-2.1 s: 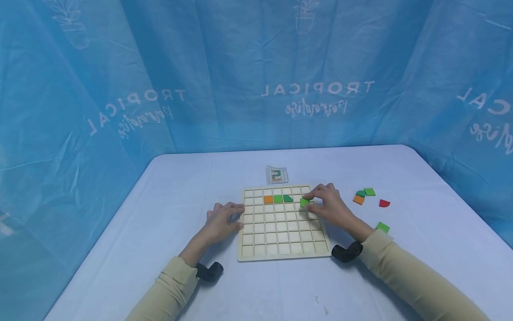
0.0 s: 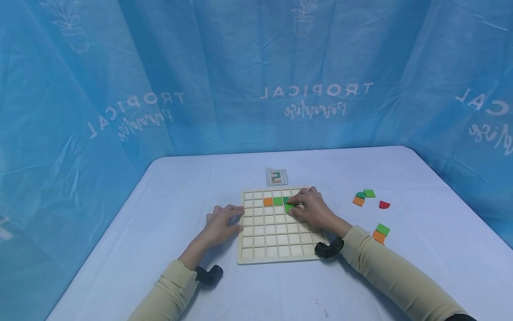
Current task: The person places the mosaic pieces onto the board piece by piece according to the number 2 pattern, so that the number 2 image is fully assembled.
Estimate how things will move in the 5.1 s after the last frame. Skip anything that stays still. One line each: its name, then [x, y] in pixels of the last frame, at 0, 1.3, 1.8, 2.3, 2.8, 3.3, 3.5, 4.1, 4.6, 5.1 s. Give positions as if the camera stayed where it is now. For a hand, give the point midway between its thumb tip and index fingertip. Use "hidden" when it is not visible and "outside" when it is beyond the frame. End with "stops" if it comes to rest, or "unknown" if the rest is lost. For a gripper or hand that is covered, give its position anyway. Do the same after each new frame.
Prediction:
right hand: [282, 207] [315, 193] [346, 191] [355, 192] [359, 193] [350, 192] [347, 192] [347, 193] [355, 193] [349, 191]

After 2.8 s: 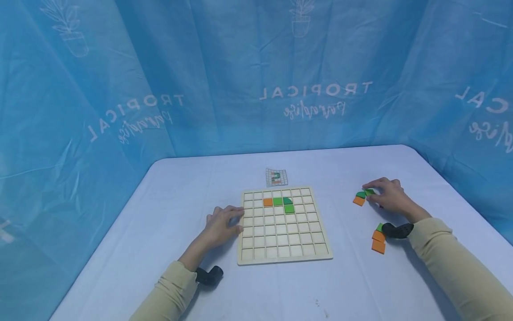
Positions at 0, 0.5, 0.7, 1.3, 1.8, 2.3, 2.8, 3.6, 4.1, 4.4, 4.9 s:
dark green quarter-circle tile: [361, 194] [356, 192] [354, 192] [354, 192] [355, 193] [352, 192] [350, 192] [350, 192] [350, 192] [349, 192] [345, 188]
right hand: [359, 193] [350, 192] [347, 192] [347, 192] [355, 192] [349, 191] [344, 191] [342, 192] [342, 192] [341, 192] [336, 190]

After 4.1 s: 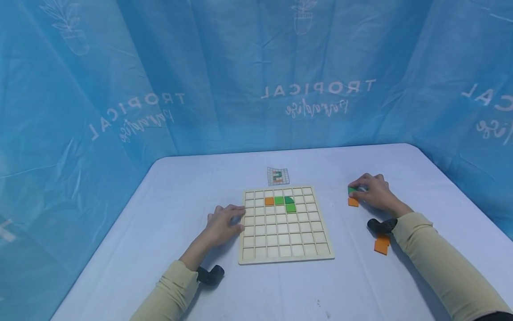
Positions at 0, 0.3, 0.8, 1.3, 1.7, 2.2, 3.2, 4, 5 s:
dark green quarter-circle tile: [352, 191] [351, 191] [347, 188] [329, 189] [310, 199] [296, 208] [290, 216] stops
right hand: [343, 191] [343, 191] [338, 189] [319, 190] [301, 200] [287, 208] [281, 217] [281, 217] [305, 210]

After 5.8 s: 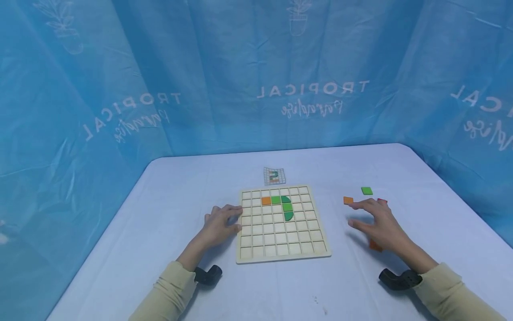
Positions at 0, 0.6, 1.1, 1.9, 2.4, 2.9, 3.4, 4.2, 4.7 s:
light green square tile: [390, 226] [390, 226] [390, 226] [391, 226] [391, 226] [389, 226] [389, 225] [358, 210] [321, 207]
right hand: [343, 214] [371, 219] [377, 224] [379, 226] [381, 225] [380, 224] [380, 225] [350, 211] [313, 207]

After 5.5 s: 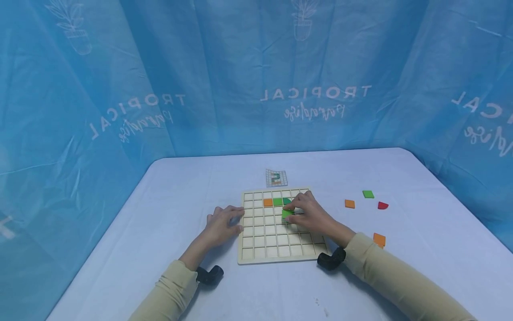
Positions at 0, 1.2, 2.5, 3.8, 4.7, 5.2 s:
right hand: [278, 214] [271, 218] [310, 200] [377, 208] [379, 207] [367, 204]

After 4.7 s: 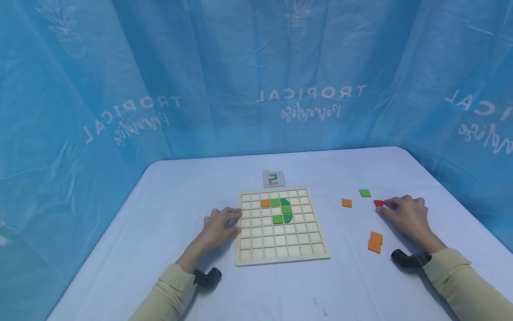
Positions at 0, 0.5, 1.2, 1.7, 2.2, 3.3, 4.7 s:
red quarter-circle tile: [378, 203] [372, 202] [370, 203] [370, 202] [372, 201] [351, 198] [273, 212]
right hand: [375, 206] [364, 203] [363, 204] [363, 203] [369, 204] [348, 199] [269, 212]

